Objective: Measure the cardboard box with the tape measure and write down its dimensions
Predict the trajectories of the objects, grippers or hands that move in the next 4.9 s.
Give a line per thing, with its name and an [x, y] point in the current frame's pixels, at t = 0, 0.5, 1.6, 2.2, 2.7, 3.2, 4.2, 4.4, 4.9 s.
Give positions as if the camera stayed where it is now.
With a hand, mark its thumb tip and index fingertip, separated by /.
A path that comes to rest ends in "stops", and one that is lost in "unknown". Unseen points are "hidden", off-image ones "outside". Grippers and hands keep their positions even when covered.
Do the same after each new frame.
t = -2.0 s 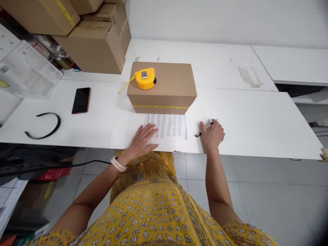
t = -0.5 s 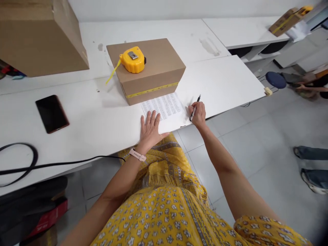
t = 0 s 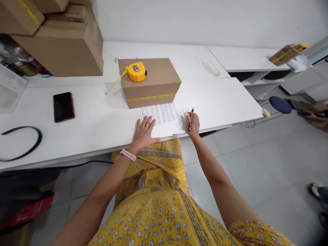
black and clear pen: [191, 120] [187, 125] [180, 118] stops
left hand: [160, 137]/[155, 120] [159, 137]/[155, 121] [164, 137]/[164, 127] [164, 137]/[163, 127] unknown
right hand: [188, 116]/[188, 113] [172, 119]/[172, 120] [167, 120]/[170, 125] [166, 121]/[170, 125] [167, 120]/[171, 125] stops

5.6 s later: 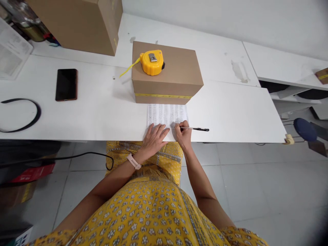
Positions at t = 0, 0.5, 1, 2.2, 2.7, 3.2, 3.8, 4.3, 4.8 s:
yellow tape measure: [152, 62] [152, 62] [152, 62] [169, 67] [137, 62] [109, 57] [109, 57] [114, 63] [169, 102]
black and clear pen: [193, 128] [194, 129] [193, 129] [204, 131] stops
left hand: [166, 141]/[169, 129] [166, 141]/[169, 129] [166, 141]/[169, 129] [175, 48]/[169, 53] unknown
right hand: [176, 123]/[180, 129] [178, 123]/[180, 129] [177, 123]/[180, 129] [217, 93]/[208, 90] [210, 41]/[206, 59] [195, 64]/[198, 70] [190, 64]/[192, 72] [196, 58]/[197, 68] [183, 31]/[173, 42]

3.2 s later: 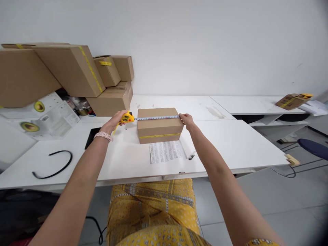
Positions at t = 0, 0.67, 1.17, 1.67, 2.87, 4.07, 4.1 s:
yellow tape measure: [127, 118] [127, 118] [131, 121] [164, 138] [139, 142] [162, 153] [162, 154]
left hand: [128, 112]/[129, 115] [128, 112]/[130, 116] [133, 119]/[135, 120] [165, 129]/[167, 133] [143, 139]/[138, 137] [166, 150]/[164, 146] [166, 150]/[164, 147]
right hand: [178, 114]/[181, 117] [175, 115]/[178, 118] [178, 111]/[180, 116] [166, 102]/[163, 106] [186, 112]/[181, 111] [174, 109]/[167, 101] [173, 109]/[166, 102]

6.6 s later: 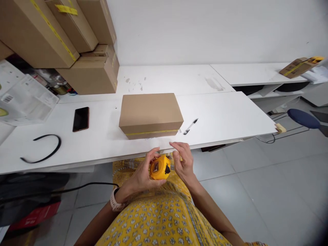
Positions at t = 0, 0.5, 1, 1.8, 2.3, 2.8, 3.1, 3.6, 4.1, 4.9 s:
yellow tape measure: [160, 167] [107, 115] [119, 97] [144, 93] [142, 92] stops
cardboard box with yellow tape: [151, 115] [151, 115] [151, 101] stops
black and clear pen: [191, 126] [191, 126] [191, 126] [192, 129] [197, 143] [178, 132] [175, 131] [178, 126] [178, 127] [176, 128]
left hand: [165, 183]/[158, 149] [104, 114]/[103, 108] [122, 95]/[111, 88] [151, 101]/[150, 91] [163, 147]/[162, 134] [163, 149]/[164, 136] stops
right hand: [175, 150]/[170, 144] [176, 129]/[179, 116] [170, 105]/[172, 98] [197, 122]/[197, 121] [191, 140]/[187, 132] [165, 128]/[168, 133] [165, 131]/[168, 132] [167, 130]/[171, 134] stops

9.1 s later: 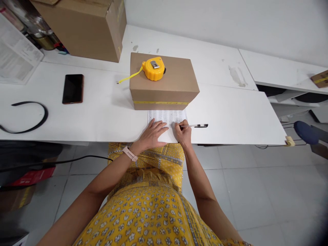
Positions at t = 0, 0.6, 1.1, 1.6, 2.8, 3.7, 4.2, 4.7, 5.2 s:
yellow tape measure: [154, 68] [154, 68] [154, 68] [154, 68] [153, 69] [147, 63] [105, 64] [113, 70] [107, 79]
cardboard box with yellow tape: [163, 81] [163, 81] [163, 81] [163, 81] [163, 81] [163, 81] [163, 81] [161, 88] [158, 90]
left hand: [166, 143]/[168, 129] [166, 143]/[168, 129] [166, 143]/[168, 129] [166, 143]/[168, 129] [161, 81]/[152, 52] [149, 46]/[148, 52] [102, 51]/[108, 59] [111, 60]/[119, 70] [104, 66]/[113, 77]
right hand: [176, 123]/[179, 128] [176, 123]/[179, 128] [177, 123]/[180, 128] [177, 123]/[180, 128] [207, 119]/[203, 114] [213, 38]/[200, 64] [192, 67]/[191, 76] [186, 69]/[187, 77] [184, 70]/[187, 79]

